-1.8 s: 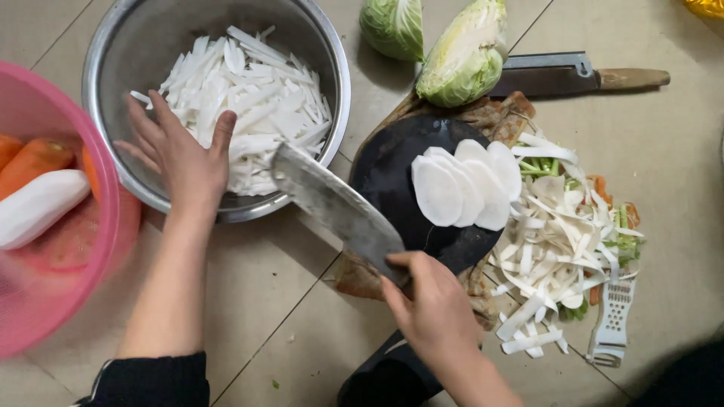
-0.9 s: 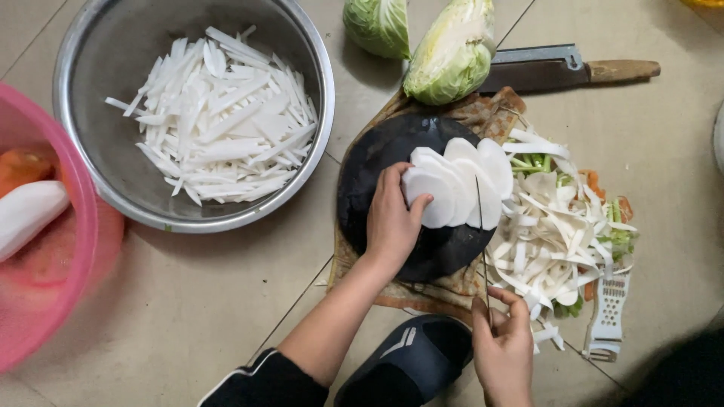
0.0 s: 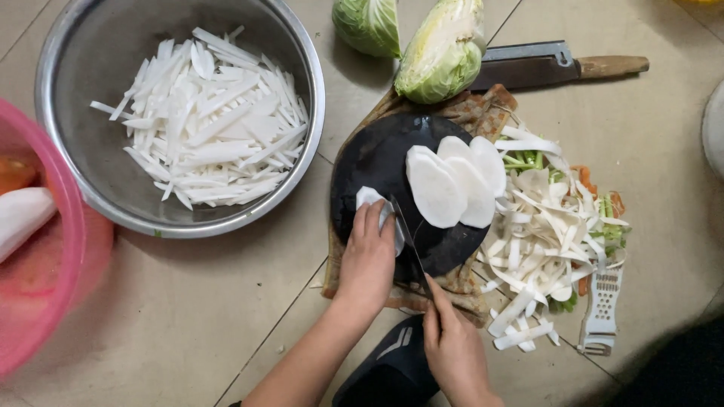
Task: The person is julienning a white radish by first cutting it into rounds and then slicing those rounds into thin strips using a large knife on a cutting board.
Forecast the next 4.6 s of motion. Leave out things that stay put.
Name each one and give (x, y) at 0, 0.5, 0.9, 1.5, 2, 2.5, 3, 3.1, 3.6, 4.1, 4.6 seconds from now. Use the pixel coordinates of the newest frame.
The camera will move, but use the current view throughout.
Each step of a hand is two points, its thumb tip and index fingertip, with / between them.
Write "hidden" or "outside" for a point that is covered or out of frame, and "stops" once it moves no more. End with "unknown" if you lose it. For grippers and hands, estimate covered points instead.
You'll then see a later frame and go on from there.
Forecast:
large kitchen knife: (412, 249) (407, 240) (409, 239) (403, 232) (403, 245) (397, 228) (411, 245) (405, 245) (396, 235) (404, 249) (399, 244)
left hand: (391, 241)/(388, 216) (386, 269)/(387, 214) (383, 256)/(386, 213) (380, 250)/(385, 208) (378, 246)/(381, 211) (375, 249)/(376, 206) (374, 252)/(374, 207) (374, 250)/(374, 207) (375, 248)/(374, 200) (381, 254)/(373, 203) (377, 250)/(372, 201)
right hand: (430, 314)/(429, 279) (421, 301)/(417, 268) (429, 304)/(422, 271) (425, 294)/(418, 264) (425, 307)/(419, 274) (418, 288)/(412, 260) (431, 310)/(428, 281) (428, 310)/(422, 279) (417, 296)/(411, 267) (427, 310)/(422, 286) (419, 308)/(413, 276)

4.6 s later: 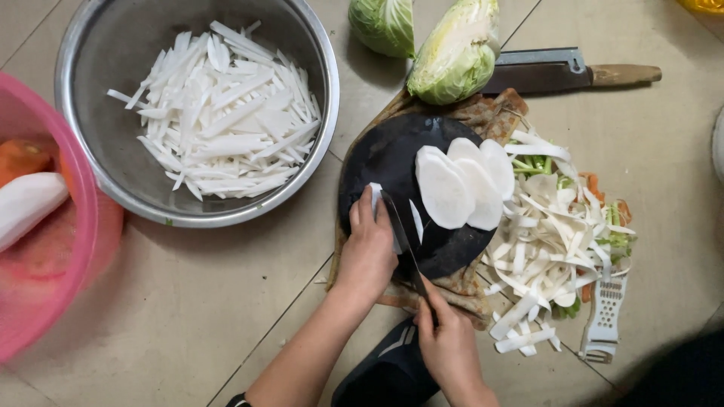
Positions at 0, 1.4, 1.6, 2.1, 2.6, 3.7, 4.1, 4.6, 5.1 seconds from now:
large kitchen knife: (405, 244) (409, 250) (420, 238) (406, 237) (392, 216) (404, 238) (400, 231) (401, 232) (402, 238)
left hand: (382, 250)/(379, 200) (389, 256)/(377, 205) (391, 255)/(377, 203) (389, 249)/(379, 195) (390, 246)/(380, 190) (381, 231)/(378, 197) (379, 234)/(378, 191) stops
right hand: (423, 309)/(418, 276) (432, 315)/(427, 289) (436, 301)/(435, 277) (428, 302)/(420, 272) (412, 273)/(409, 248) (423, 302)/(418, 274) (419, 292)/(412, 266) (419, 292)/(414, 268) (419, 302)/(417, 274)

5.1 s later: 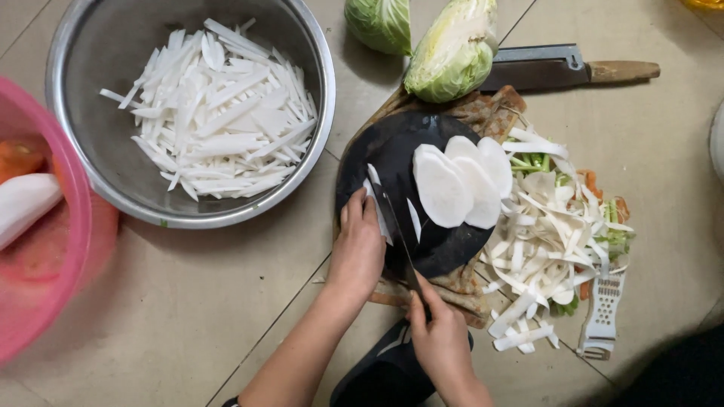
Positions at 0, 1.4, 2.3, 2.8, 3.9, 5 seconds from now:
large kitchen knife: (397, 237) (407, 237) (383, 228) (421, 246) (478, 252) (309, 219)
white radish slice: (379, 211) (375, 214) (375, 210) (413, 205) (471, 215) (230, 150)
left hand: (375, 238)/(368, 199) (374, 239)/(368, 201) (374, 228)/(369, 201) (375, 220)/(363, 199) (344, 175)/(324, 136) (268, 172)/(246, 126)
right hand: (414, 302)/(412, 274) (426, 302)/(424, 278) (403, 287)/(398, 262) (439, 312)/(438, 289) (487, 325)/(501, 291) (350, 283)/(348, 247)

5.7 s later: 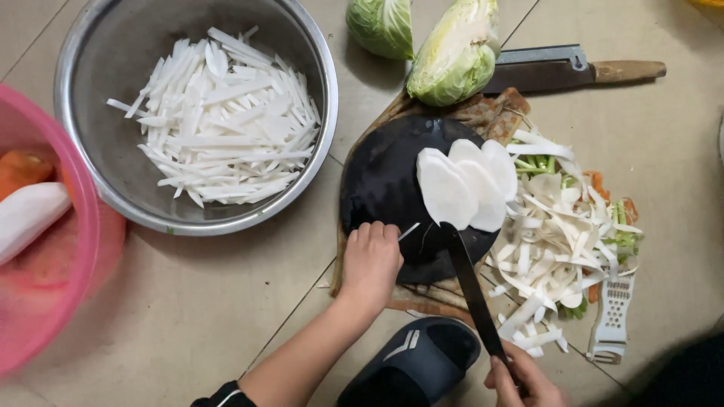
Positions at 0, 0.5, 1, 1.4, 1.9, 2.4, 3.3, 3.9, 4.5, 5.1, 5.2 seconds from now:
large kitchen knife: (469, 292) (480, 299) (478, 295) (476, 293) (478, 297) (424, 233) (405, 227) (405, 236) (405, 228) (394, 226) (393, 222)
white radish slice: (445, 189) (445, 189) (445, 189) (444, 194) (405, 208) (384, 217) (379, 214) stops
left hand: (390, 249)/(391, 241) (319, 169)/(302, 133) (434, 187)/(412, 150) (432, 188)/(414, 161) (392, 198)/(383, 180) (386, 245)/(388, 208) (388, 232)/(386, 211) (384, 232)/(384, 212) (377, 239)/(383, 212) stops
right hand: (496, 368)/(496, 346) (519, 370)/(517, 349) (519, 364)/(515, 347) (515, 364)/(513, 346) (518, 365)/(518, 347) (442, 309)/(441, 268) (428, 294)/(422, 261) (432, 308)/(424, 273) (424, 296)/(418, 262) (414, 292)/(409, 260) (411, 284)/(405, 252)

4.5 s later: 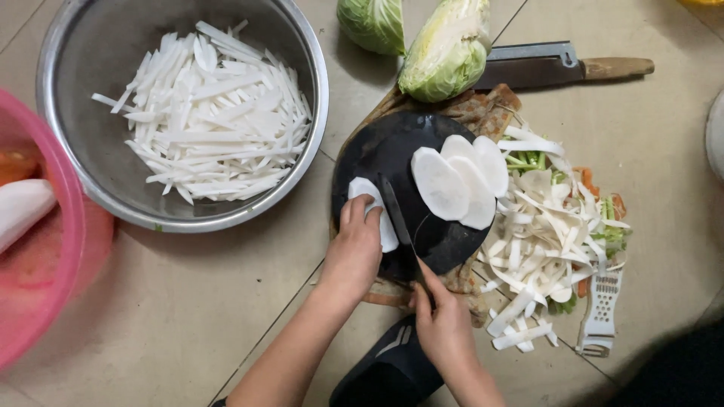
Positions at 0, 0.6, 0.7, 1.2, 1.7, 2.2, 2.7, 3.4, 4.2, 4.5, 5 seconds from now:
large kitchen knife: (400, 226) (389, 225) (388, 220) (398, 228) (394, 224) (408, 224) (390, 227) (401, 237) (384, 216) (397, 226) (386, 227)
left hand: (372, 238)/(378, 210) (376, 234)/(377, 211) (373, 237)/(377, 212) (371, 248)/(370, 197) (371, 227)/(370, 193) (368, 240)/(366, 192) (369, 226)/(365, 190) stops
right hand: (420, 294)/(414, 260) (410, 290)/(404, 258) (407, 283)/(401, 250) (421, 298)/(413, 263) (418, 291)/(411, 257) (425, 288)/(421, 258) (414, 298)/(404, 263) (418, 297)/(412, 265) (403, 278)/(397, 248) (412, 293)/(409, 264) (407, 298)/(400, 267)

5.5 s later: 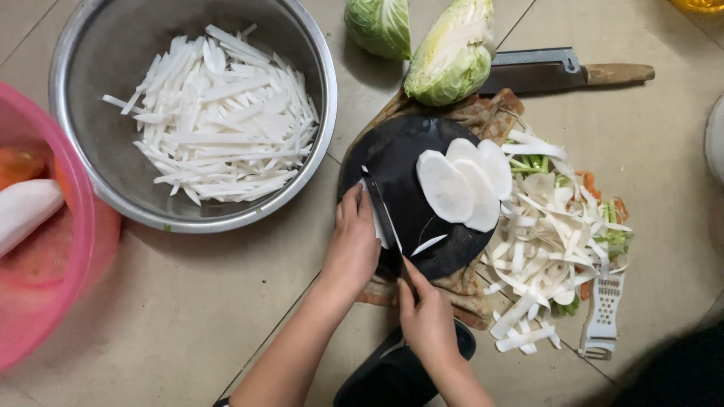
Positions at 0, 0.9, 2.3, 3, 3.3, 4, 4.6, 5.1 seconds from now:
large kitchen knife: (387, 224) (381, 220) (379, 214) (386, 232) (384, 232) (405, 220) (328, 198) (314, 218)
white radish slice: (373, 214) (373, 213) (374, 213) (377, 214) (375, 214) (389, 199) (313, 186) (236, 148)
left hand: (367, 237)/(364, 190) (366, 224)/(361, 194) (362, 228)/(360, 194) (365, 218)/(363, 219) (362, 219)/(362, 218) (376, 218)/(374, 207) (369, 222)/(328, 157) (245, 126)/(184, 82)
right hand: (404, 289)/(398, 262) (397, 286)/(394, 259) (393, 276)/(392, 254) (402, 307)/(401, 285) (402, 308)/(401, 286) (422, 291)/(423, 264) (379, 278)/(373, 235) (375, 287)/(362, 248)

